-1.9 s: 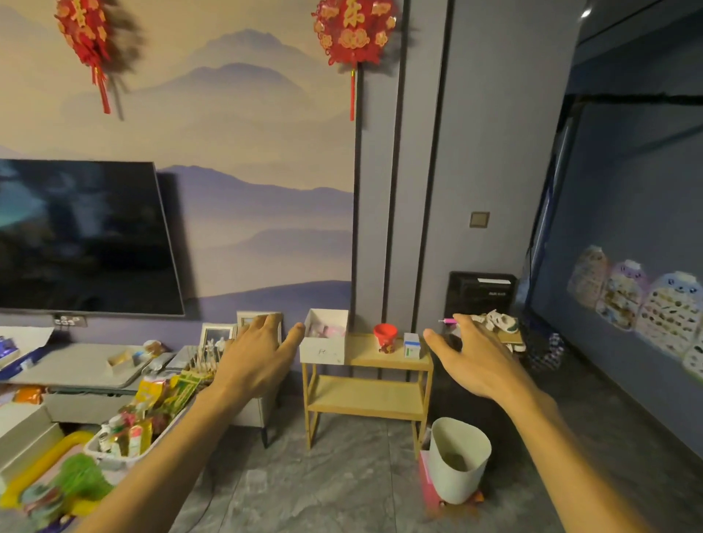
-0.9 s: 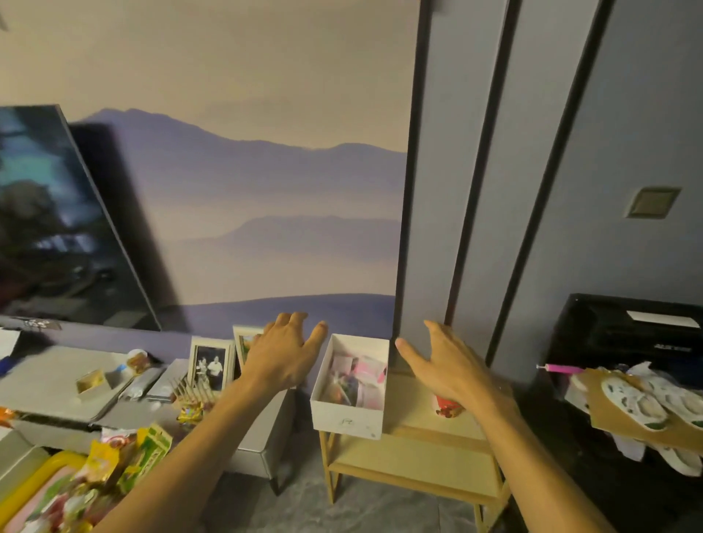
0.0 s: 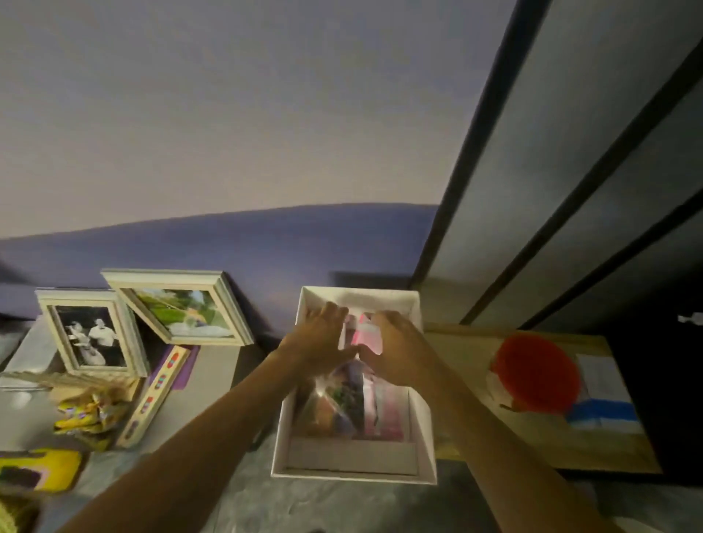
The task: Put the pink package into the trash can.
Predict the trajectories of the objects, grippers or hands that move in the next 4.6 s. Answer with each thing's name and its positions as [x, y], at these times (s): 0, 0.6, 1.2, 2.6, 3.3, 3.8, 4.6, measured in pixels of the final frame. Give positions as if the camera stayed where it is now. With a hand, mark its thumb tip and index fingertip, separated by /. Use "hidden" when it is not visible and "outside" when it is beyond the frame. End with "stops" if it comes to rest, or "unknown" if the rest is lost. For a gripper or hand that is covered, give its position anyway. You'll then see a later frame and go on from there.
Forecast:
pink package: [340, 348] [344, 338] [334, 273] outside outside outside outside
pink package: [368, 333] [363, 340] [401, 275] outside outside outside outside
left hand: [363, 346]/[349, 306] [347, 357]/[340, 319] [364, 309]/[348, 230] outside outside outside unknown
right hand: [355, 345]/[367, 319] [372, 351]/[372, 325] [405, 297]/[420, 250] outside outside outside unknown

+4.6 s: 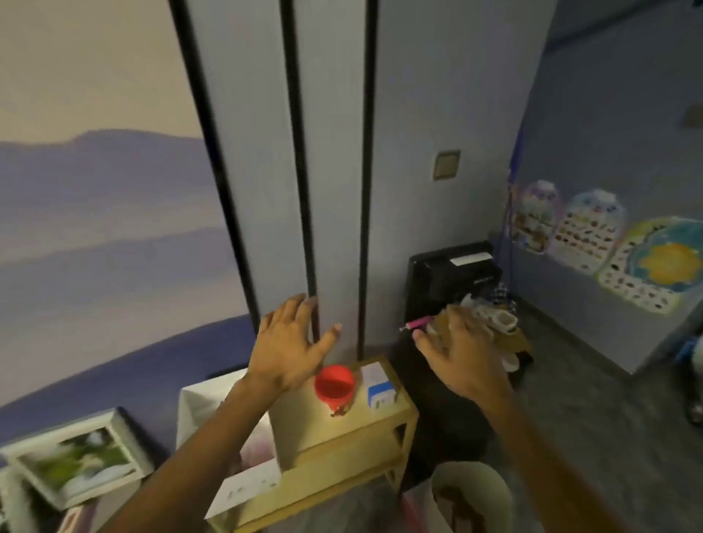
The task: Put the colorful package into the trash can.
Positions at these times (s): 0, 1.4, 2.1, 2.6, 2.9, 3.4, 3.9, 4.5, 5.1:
clear bag of colorful items: hidden [216, 451] [208, 450] [177, 401] [230, 364] [427, 393] [480, 452] [452, 495] [453, 489]
pink and white package: hidden [240, 441] [231, 420] [231, 366] [283, 339] [479, 404] [514, 474] [474, 515] [465, 520]
left hand: [338, 324]/[317, 296] [227, 464]/[215, 433] [216, 441]/[209, 431] [177, 390]/[169, 385] [231, 357]/[226, 350] [433, 388]/[431, 366] [483, 455]/[475, 442] [453, 498]/[452, 482] [477, 464]/[469, 433]
right hand: [416, 332]/[449, 303] [230, 455]/[244, 438] [219, 432]/[236, 412] [222, 380]/[234, 353] [274, 350]/[291, 329] [473, 415]/[492, 404] [506, 469]/[520, 473] [470, 512]/[486, 524] [502, 492]/[546, 503]

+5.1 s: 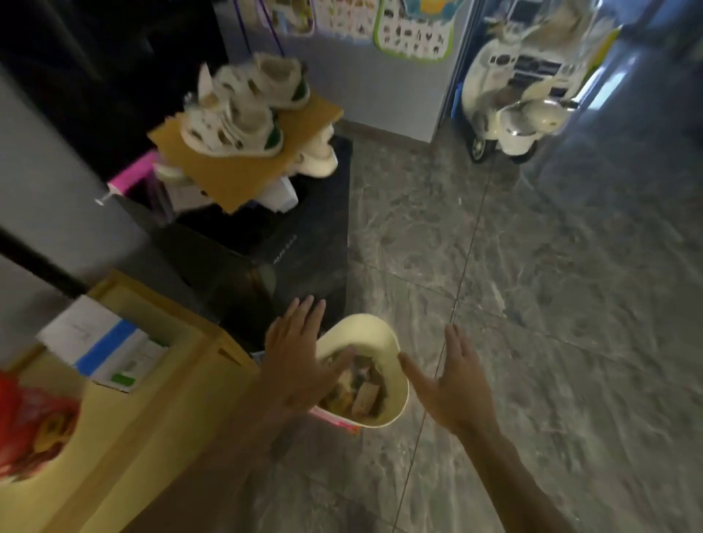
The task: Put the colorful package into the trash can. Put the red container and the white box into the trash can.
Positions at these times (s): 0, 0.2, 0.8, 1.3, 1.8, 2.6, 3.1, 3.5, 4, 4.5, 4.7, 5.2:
red container: [31, 426] [31, 426] [31, 426] [31, 426] outside hidden hidden [331, 192] [339, 350] [337, 364] [336, 379] [336, 379]
small white box with blue stripe: [103, 344] [103, 344] [103, 344] [103, 344] [70, 334] outside hidden [609, 106] [387, 358] [373, 378] [371, 390] [371, 390]
left hand: [354, 343]/[324, 297] [301, 253]/[253, 198] unknown
right hand: [403, 352]/[452, 319] [437, 279]/[505, 227] unknown

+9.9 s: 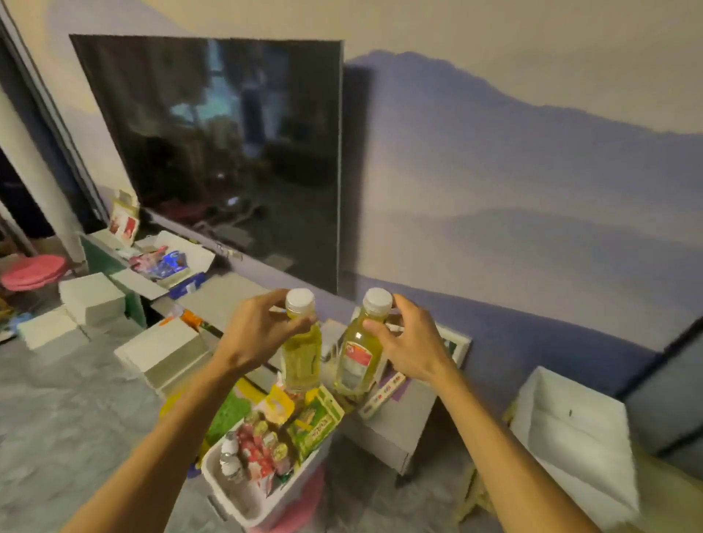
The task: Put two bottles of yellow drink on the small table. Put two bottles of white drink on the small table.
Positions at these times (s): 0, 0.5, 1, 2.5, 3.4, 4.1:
bottle of yellow drink: [300, 343] [592, 411] outside [648, 445] [661, 442] [661, 442]
bottle of yellow drink: [361, 346] [679, 453] outside [680, 465] stops
left hand: [317, 312]/[306, 302] [623, 384]/[603, 365] outside [655, 446]/[646, 425] outside [618, 410]/[530, 360]
right hand: [366, 318]/[376, 303] [689, 430]/outside outside [678, 465]/[685, 449] outside [693, 397]/[654, 337]

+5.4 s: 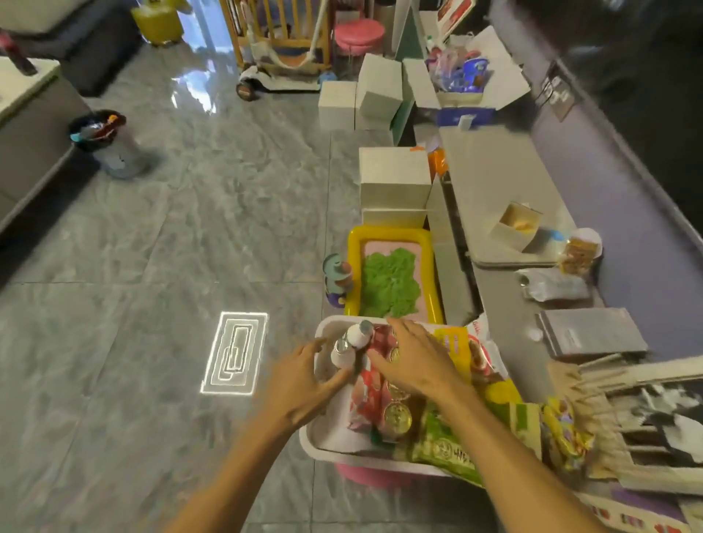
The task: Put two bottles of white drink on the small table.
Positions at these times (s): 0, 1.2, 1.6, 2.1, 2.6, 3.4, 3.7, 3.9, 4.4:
bottle of white drink: [342, 357] [331, 277] hidden hidden hidden hidden hidden hidden hidden
bottle of white drink: [359, 334] [408, 274] hidden hidden hidden hidden hidden hidden hidden
left hand: [354, 364]/[329, 338] [351, 302]/[343, 258] unknown
right hand: [368, 347]/[388, 315] [404, 265]/[422, 241] unknown

